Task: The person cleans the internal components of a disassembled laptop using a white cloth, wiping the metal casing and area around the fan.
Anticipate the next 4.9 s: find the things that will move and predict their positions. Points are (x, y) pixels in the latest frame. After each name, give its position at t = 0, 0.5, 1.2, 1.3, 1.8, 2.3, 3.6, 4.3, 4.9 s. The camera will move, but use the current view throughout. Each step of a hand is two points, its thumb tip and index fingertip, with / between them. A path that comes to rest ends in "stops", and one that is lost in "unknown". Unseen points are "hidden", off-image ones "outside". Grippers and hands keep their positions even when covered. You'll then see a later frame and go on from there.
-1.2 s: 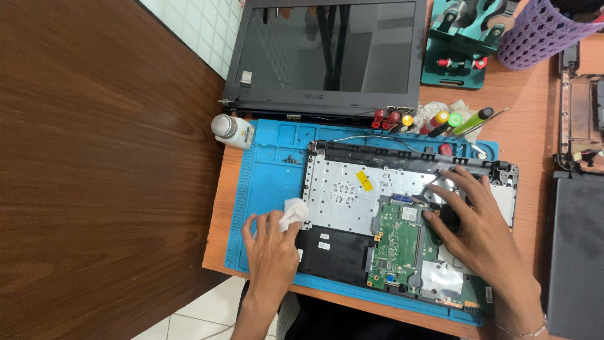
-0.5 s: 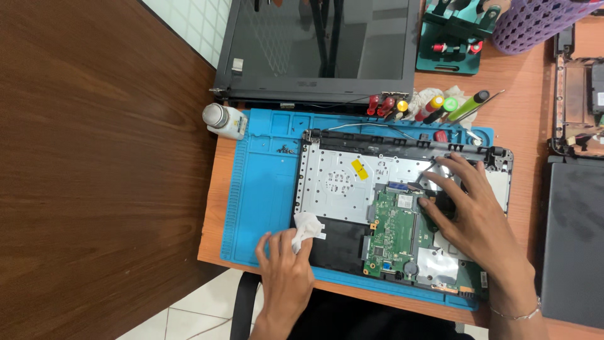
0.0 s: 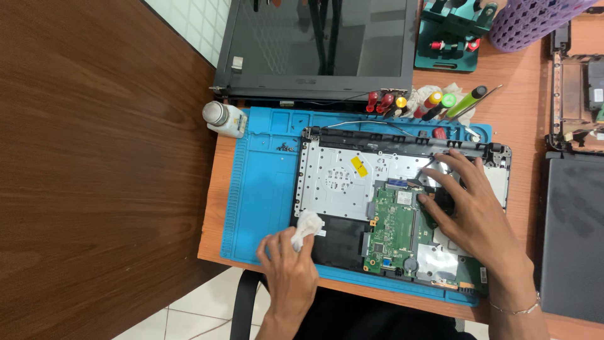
crumpled white cloth: (308, 228) (318, 230) (351, 236) (345, 239) (349, 236) (347, 232) (339, 245) (334, 262) (336, 263)
left hand: (305, 252)/(310, 232) (314, 257)/(318, 235) (334, 261)/(352, 243) (327, 260)/(346, 249) (324, 249)/(344, 249) (319, 242)/(346, 243) (318, 267)/(336, 262) (318, 276)/(334, 274) (315, 279)/(335, 274)

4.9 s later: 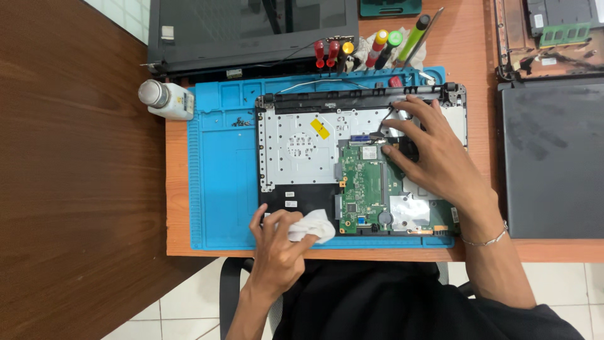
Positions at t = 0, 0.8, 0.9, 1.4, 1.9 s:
crumpled white cloth: (313, 227) (321, 203) (312, 196) (321, 198) (278, 200)
left hand: (295, 246)/(314, 237) (310, 230)/(322, 215) (304, 226)/(315, 206) (311, 224)/(321, 204) (280, 230)/(282, 209)

